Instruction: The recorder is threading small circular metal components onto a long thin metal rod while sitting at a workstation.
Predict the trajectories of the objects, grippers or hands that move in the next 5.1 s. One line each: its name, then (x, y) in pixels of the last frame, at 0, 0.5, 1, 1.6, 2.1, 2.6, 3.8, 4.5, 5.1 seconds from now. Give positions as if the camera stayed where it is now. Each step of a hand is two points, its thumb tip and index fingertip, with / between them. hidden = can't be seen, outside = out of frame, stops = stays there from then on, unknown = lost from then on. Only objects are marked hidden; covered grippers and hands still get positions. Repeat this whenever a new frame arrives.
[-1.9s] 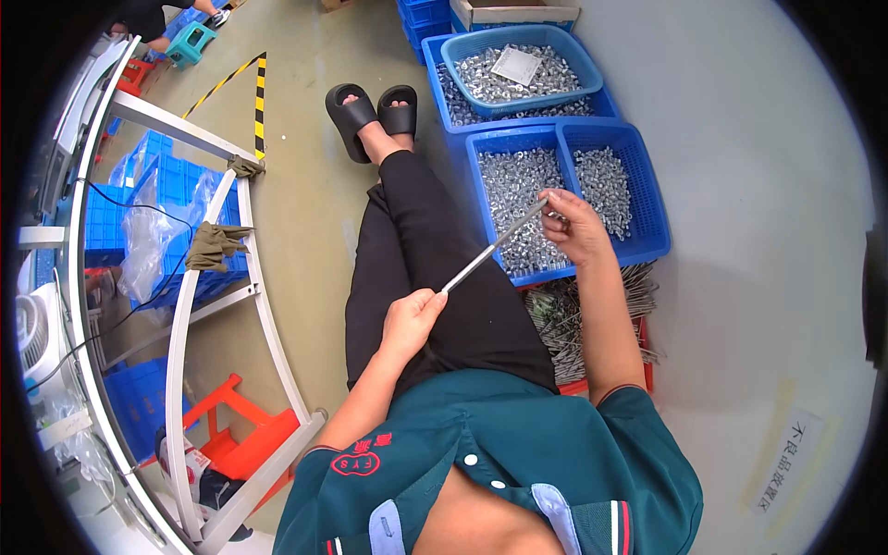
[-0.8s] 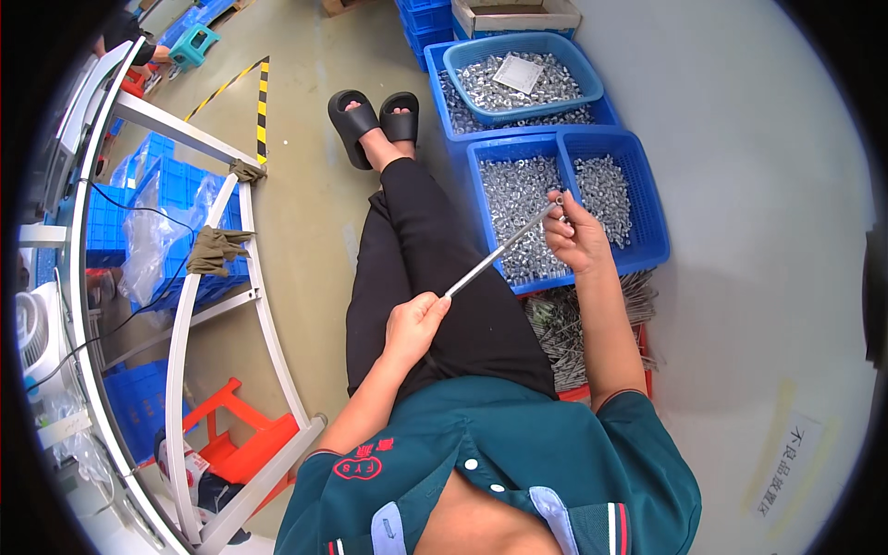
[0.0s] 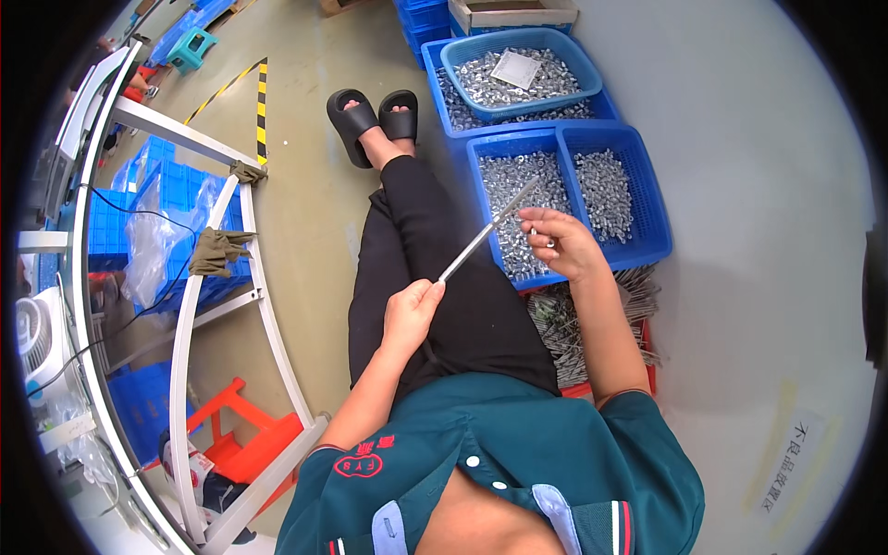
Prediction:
long thin metal rod: (487, 230) (499, 247) (496, 246) (496, 250) (491, 250) hidden (498, 243) (498, 248) (498, 252)
right hand: (534, 219)/(522, 212) (561, 187)/(554, 182) (561, 188)/(558, 183) (556, 190)/(547, 192) (545, 194)/(533, 194) (549, 192)/(542, 186) (540, 195)/(536, 196) (549, 211)/(541, 209) (556, 195)/(554, 195)

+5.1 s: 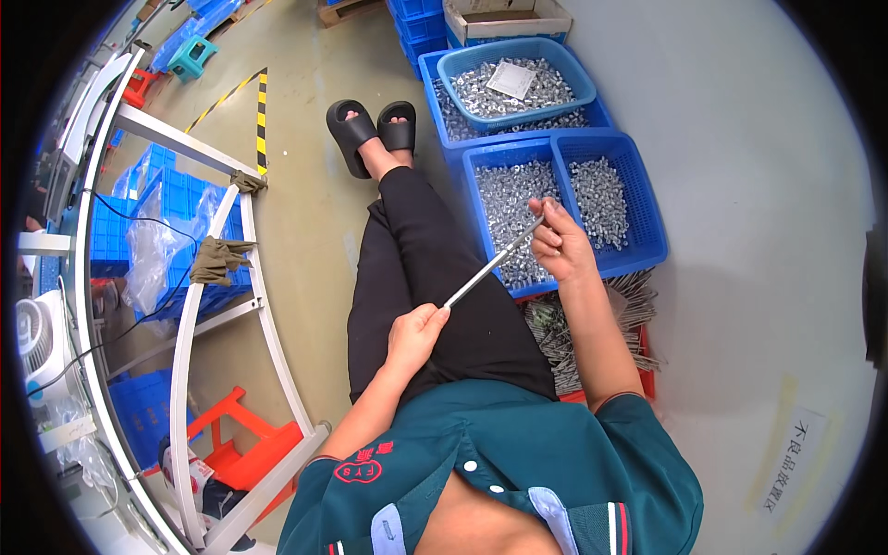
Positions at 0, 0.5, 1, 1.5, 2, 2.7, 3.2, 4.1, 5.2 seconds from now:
right hand: (551, 204)/(550, 203) (555, 200)/(544, 196) (549, 199)/(541, 195) (547, 198)/(540, 194) (535, 204)/(526, 207) (543, 225)/(535, 222) (556, 209)/(542, 211) (544, 204)/(538, 217) (525, 228)/(512, 225)

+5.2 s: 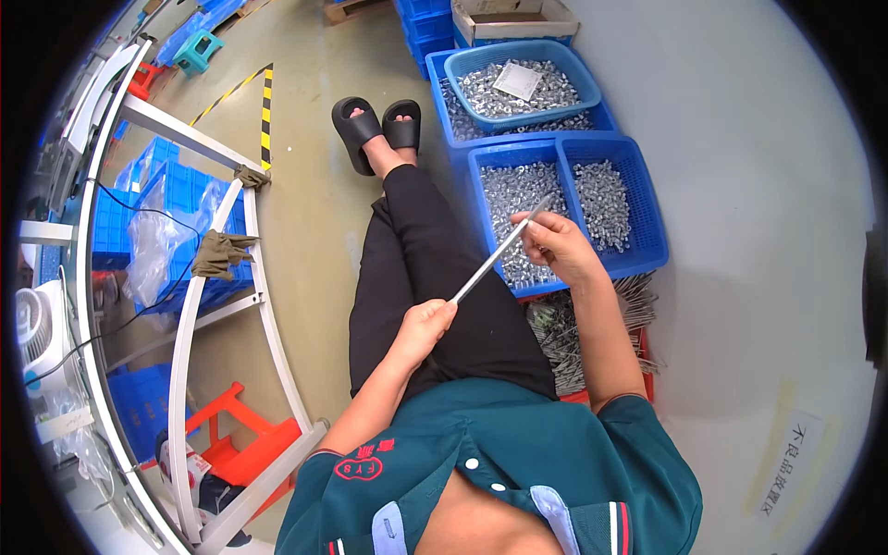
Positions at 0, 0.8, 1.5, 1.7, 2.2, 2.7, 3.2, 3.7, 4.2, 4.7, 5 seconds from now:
right hand: (531, 226)/(518, 223) (554, 211)/(548, 206) (545, 211)/(539, 201) (546, 206)/(532, 205) (559, 201)/(555, 193) (555, 203)/(554, 193) (554, 207)/(554, 194) (555, 195)/(550, 189) (565, 169)/(549, 181) (554, 197)/(545, 187) (574, 187)/(564, 187)

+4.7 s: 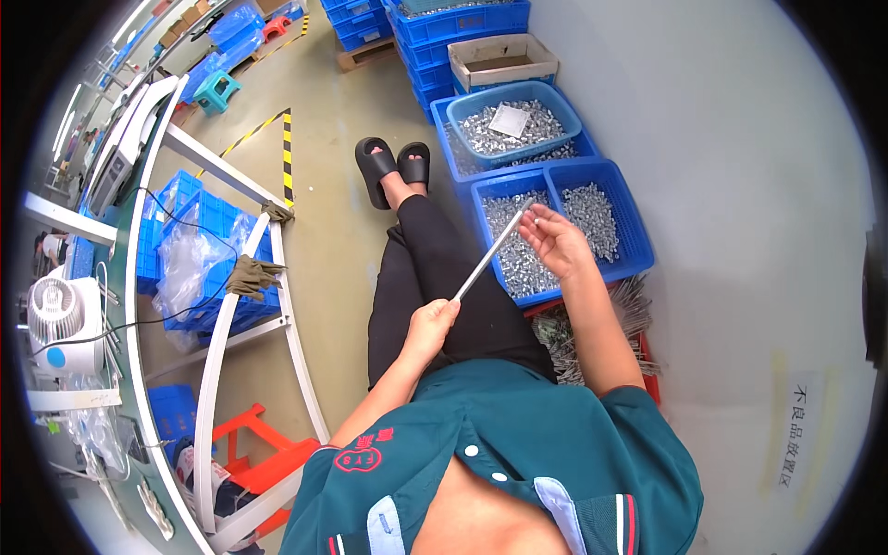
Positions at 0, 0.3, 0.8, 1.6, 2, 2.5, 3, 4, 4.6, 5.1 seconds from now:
long thin metal rod: (493, 251) (500, 264) (499, 268) (503, 267) (506, 276) (508, 257) (561, 238) (485, 265) (487, 265) hidden
left hand: (456, 301)/(452, 322) (454, 315)/(442, 336) (454, 315)/(443, 334) (458, 310)/(447, 328) (459, 317)/(449, 333) (467, 300)/(456, 323) (521, 277)/(517, 304) (445, 307)/(446, 334) (447, 308)/(447, 335) unknown
right hand: (541, 216)/(534, 208) (558, 206)/(550, 207) (544, 216)/(537, 220) (565, 216)/(554, 221) (558, 228)/(554, 231) (540, 236)/(530, 231) (542, 251)/(524, 258) (506, 274)/(518, 262) (542, 231)/(530, 235) (541, 230)/(529, 233)

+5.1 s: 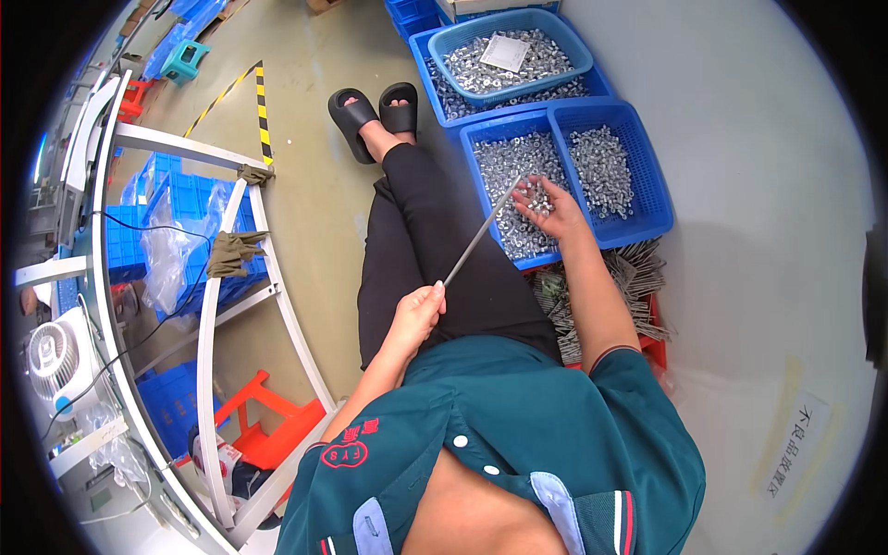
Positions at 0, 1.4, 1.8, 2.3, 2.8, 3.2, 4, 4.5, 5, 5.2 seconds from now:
long thin metal rod: hidden (480, 235) (481, 236) (479, 235) (476, 236) (474, 232) (465, 231) stops
right hand: (544, 179)/(530, 181) (538, 204)/(530, 192) (541, 208)/(537, 194) (522, 218)/(521, 205) (529, 205)/(532, 198) (533, 197)/(538, 190) (528, 182)/(526, 184) (531, 223)/(523, 217) (514, 236)/(506, 239) (512, 213)/(504, 214)

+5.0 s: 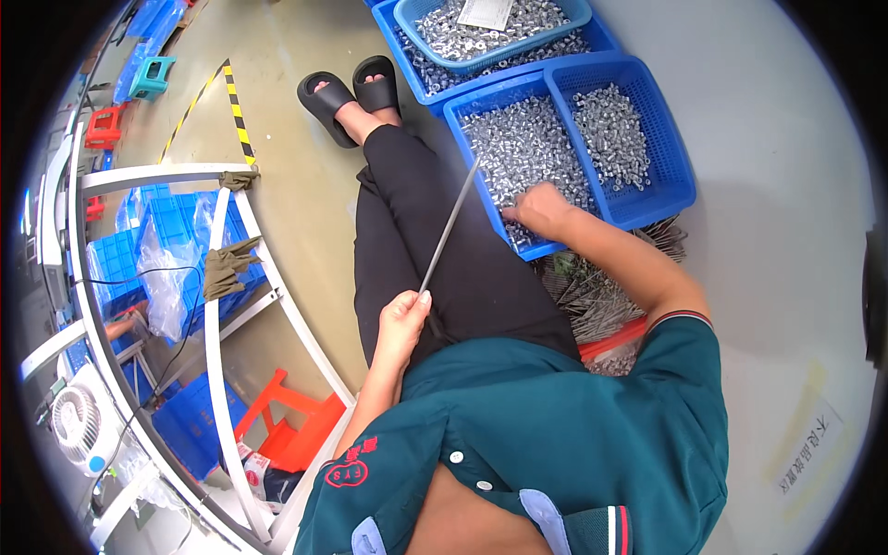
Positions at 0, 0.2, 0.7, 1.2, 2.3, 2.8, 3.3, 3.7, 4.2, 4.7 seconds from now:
long thin metal rod: (451, 222) (457, 225) (459, 222) (461, 218) (486, 219) (487, 222) (465, 240) (464, 233) (481, 219) (496, 210)
right hand: (520, 215)/(512, 217) (515, 189)/(507, 190) (525, 175)/(531, 161) (543, 192)/(541, 184) (687, 374)/(668, 369) (666, 350)/(666, 348) (547, 202)/(551, 182) (501, 157)/(505, 136) (524, 127)/(515, 139) (531, 137)/(517, 141)

